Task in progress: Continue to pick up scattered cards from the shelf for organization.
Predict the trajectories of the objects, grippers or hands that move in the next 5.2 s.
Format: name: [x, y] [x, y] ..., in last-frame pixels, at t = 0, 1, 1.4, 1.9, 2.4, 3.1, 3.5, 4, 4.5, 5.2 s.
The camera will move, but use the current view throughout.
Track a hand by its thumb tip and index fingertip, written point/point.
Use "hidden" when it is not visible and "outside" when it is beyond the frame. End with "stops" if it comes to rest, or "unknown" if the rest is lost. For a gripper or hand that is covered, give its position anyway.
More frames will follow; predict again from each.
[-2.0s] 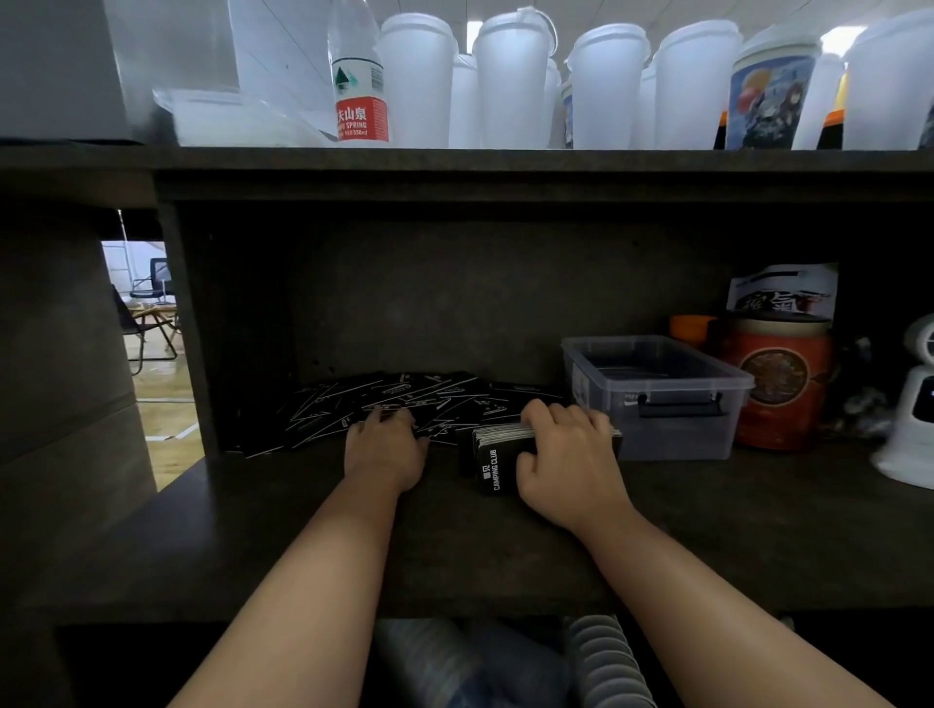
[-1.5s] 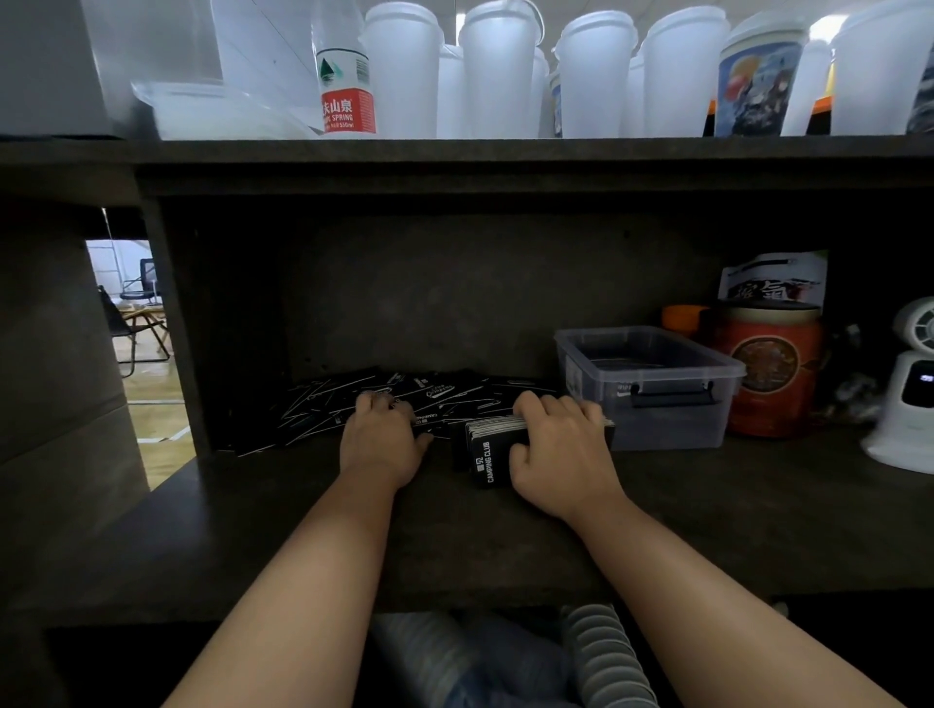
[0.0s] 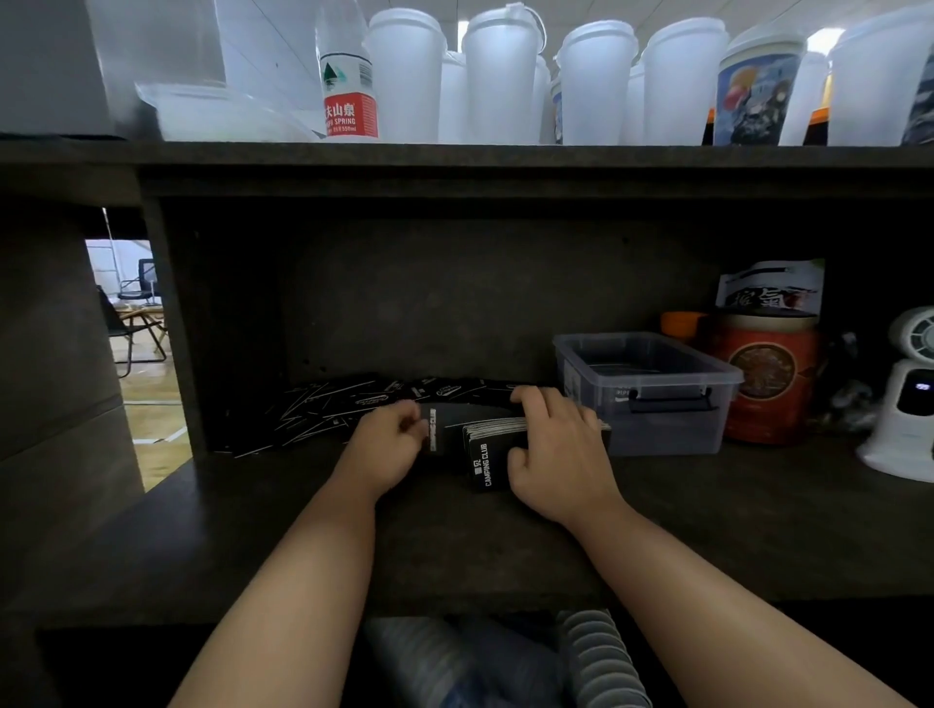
left hand: [423, 421]/[426, 434] [420, 416]/[424, 407] [400, 467]/[410, 446] [364, 378]/[353, 362] [441, 428]/[441, 436] [418, 426]/[398, 413] [406, 386]/[407, 367] [451, 421]/[457, 447] [488, 454]/[469, 437] [501, 469]/[471, 425]
right hand: [516, 444]/[510, 393] [505, 438]/[505, 418] [506, 438]/[505, 417] [497, 422]/[510, 398] [491, 428]/[507, 412] [495, 425]/[502, 414] [494, 425]/[503, 412] [493, 426]/[504, 400] [523, 410]/[529, 416] [515, 421]/[515, 415]

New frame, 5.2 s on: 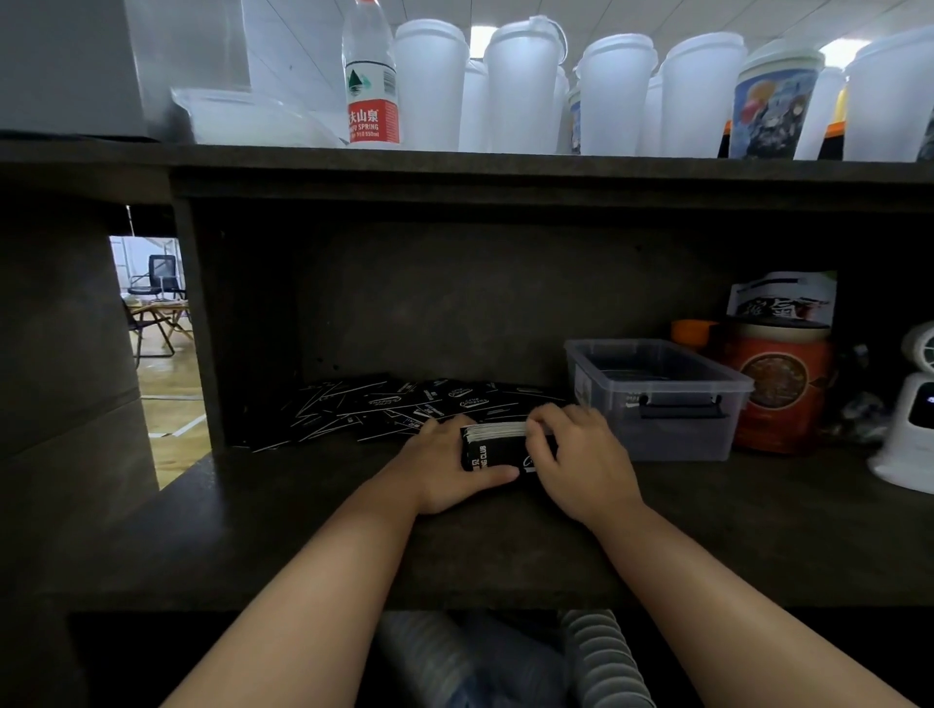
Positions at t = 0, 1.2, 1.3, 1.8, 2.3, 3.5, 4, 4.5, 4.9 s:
black printed card: hidden hidden hidden [467, 406] [457, 433] hidden hidden hidden hidden
left hand: [516, 470]/[484, 427] [450, 437]/[408, 403] [449, 430]/[416, 407] [417, 395]/[417, 391] [435, 406]/[449, 414] [437, 410]/[437, 444] [423, 430]/[389, 395] [390, 429]/[384, 420] [381, 433]/[378, 413]
right hand: [530, 424]/[529, 418] [505, 442]/[510, 420] [506, 440]/[509, 419] [506, 440]/[508, 420] [506, 439]/[511, 413] stops

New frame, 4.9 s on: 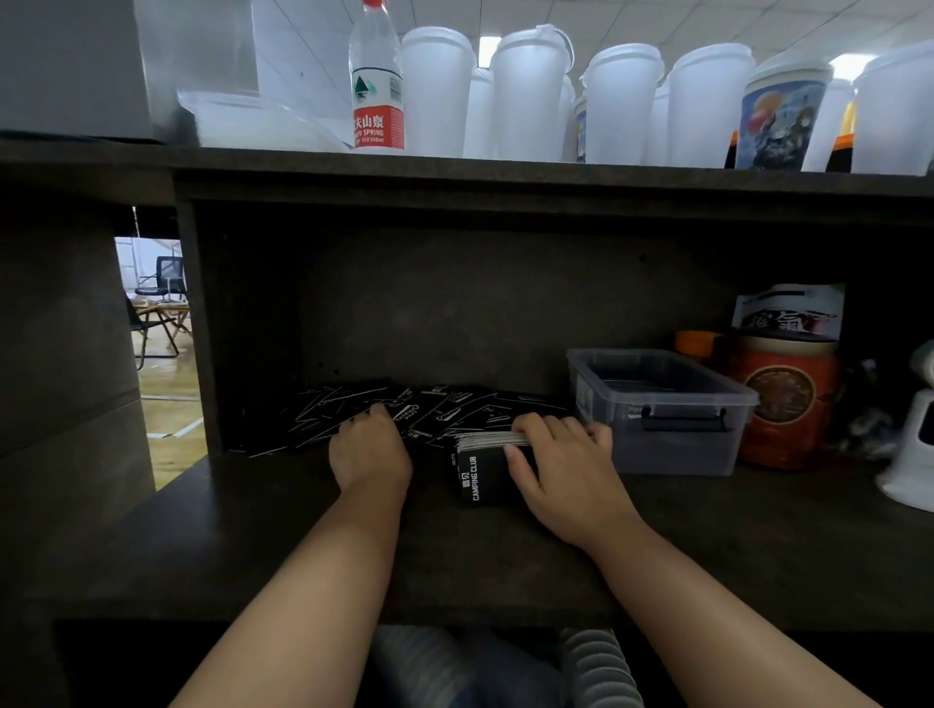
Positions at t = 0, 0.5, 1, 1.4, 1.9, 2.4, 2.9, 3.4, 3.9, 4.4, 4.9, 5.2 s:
black printed card: hidden hidden hidden hidden [443, 395] [442, 402] [452, 403] [484, 419] hidden hidden hidden hidden
black printed card: hidden hidden hidden hidden hidden hidden hidden hidden hidden [421, 391] [478, 400] [480, 414]
left hand: [380, 439]/[377, 419] [433, 418]/[452, 429] [428, 439]/[398, 399] [421, 437]/[397, 404] [411, 379]/[418, 373] [406, 402]/[414, 374] [404, 380]/[405, 391] [431, 413]/[436, 443] [424, 425]/[393, 398] [380, 385]/[377, 383] [418, 415]/[446, 411] [431, 412]/[445, 438]
right hand: [510, 443]/[510, 429] [507, 443]/[513, 404] [509, 445]/[511, 433] [510, 445]/[512, 432] [511, 439]/[525, 389] [512, 439]/[522, 393] [511, 440]/[520, 398] [517, 437]/[526, 386] [521, 434]/[526, 443] [524, 434]/[525, 443] [524, 429]/[542, 374] [524, 428]/[523, 371]

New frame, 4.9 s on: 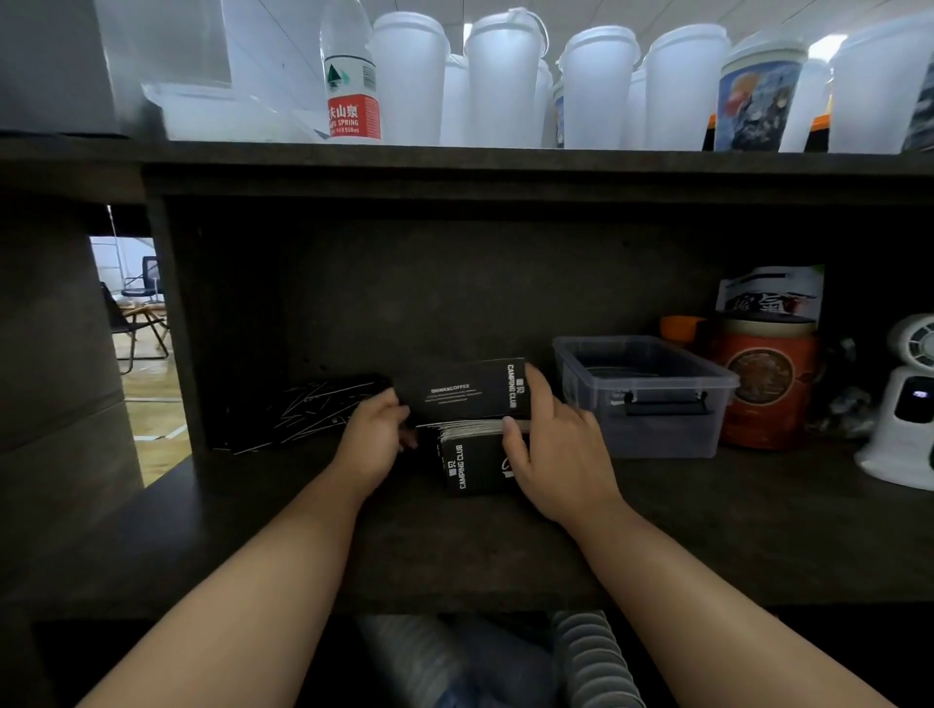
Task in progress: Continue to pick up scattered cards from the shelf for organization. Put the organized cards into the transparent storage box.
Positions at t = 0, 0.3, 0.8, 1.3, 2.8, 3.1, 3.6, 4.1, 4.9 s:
thick stack of black cards: [502, 455] [500, 456] [503, 466] [503, 467] [499, 454] [475, 452] [491, 454] [524, 355] [625, 362]
left hand: [402, 408]/[429, 403] [414, 405]/[429, 430] [414, 414]/[401, 411] [434, 455]/[446, 428] [438, 391]/[475, 432] [411, 395]/[442, 405] [441, 392]/[465, 391] [337, 414]/[339, 433] [356, 417]/[365, 432]
right hand: [506, 418]/[524, 363] [506, 417]/[503, 360] [517, 416]/[521, 443] [518, 416]/[520, 441] [482, 450]/[499, 429] [469, 455]/[472, 410] [483, 455]/[481, 413] [529, 367]/[525, 346] [628, 369]/[617, 358]

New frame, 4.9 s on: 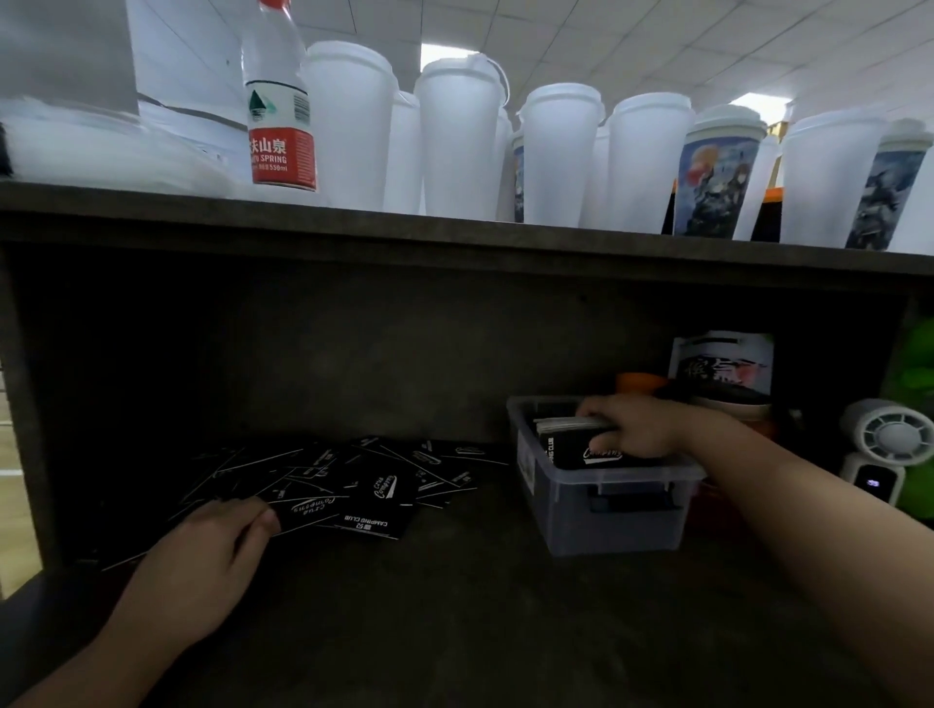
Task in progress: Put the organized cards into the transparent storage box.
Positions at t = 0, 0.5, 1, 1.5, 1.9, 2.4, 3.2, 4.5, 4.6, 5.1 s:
thick stack of black cards: [587, 442] [588, 462] [590, 461] [590, 461] [590, 461] [590, 461] [590, 461] hidden hidden hidden
thin stack of black cards: hidden hidden hidden [387, 484] [403, 500] [393, 516] [407, 514] [393, 517] stops
black printed card: hidden hidden hidden hidden hidden hidden hidden [312, 432] [346, 471] hidden
left hand: [270, 518]/[280, 537] [268, 518]/[276, 539] [271, 511]/[269, 533] [366, 501]/[348, 524] [328, 420]/[337, 448] [292, 482]/[267, 470] [346, 480]/[372, 461] [262, 442]/[270, 434] [285, 459]/[303, 454] [227, 469]/[186, 448]
right hand: [588, 445]/[576, 431] [578, 464]/[564, 450] [473, 416]/[451, 413] [448, 487]/[436, 459] [415, 487]/[413, 479] [405, 510]/[403, 503] [424, 510]/[424, 463] [416, 513]/[421, 482] [414, 517]/[427, 440] [414, 518]/[406, 508]

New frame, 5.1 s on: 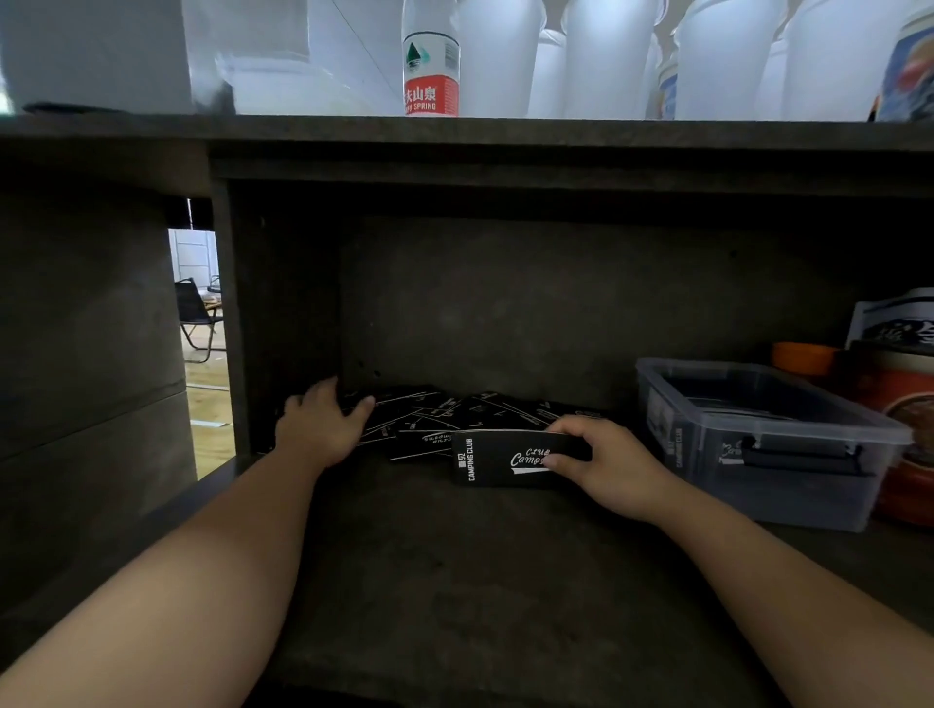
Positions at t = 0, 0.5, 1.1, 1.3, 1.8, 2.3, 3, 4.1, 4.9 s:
thin stack of black cards: [518, 458] [517, 457] [525, 456] [525, 454] [528, 462] [532, 458] [537, 452] [546, 442] [544, 447]
black printed card: hidden hidden [449, 416] [453, 400] [482, 411] [488, 406] hidden hidden hidden
left hand: [370, 397]/[337, 379] [453, 428]/[426, 422] [442, 446]/[407, 398] [436, 429]/[415, 381] [431, 388]/[449, 373] [441, 384]/[444, 404] [460, 450]/[448, 415] [442, 412]/[468, 412] [452, 418]/[453, 404]
right hand: [541, 457]/[533, 445] [542, 457]/[535, 449] [546, 454]/[544, 443] [549, 453]/[546, 401] [551, 458]/[543, 385] [552, 456]/[550, 439] [563, 454]/[547, 429] [572, 437]/[572, 426] [564, 432]/[563, 434]

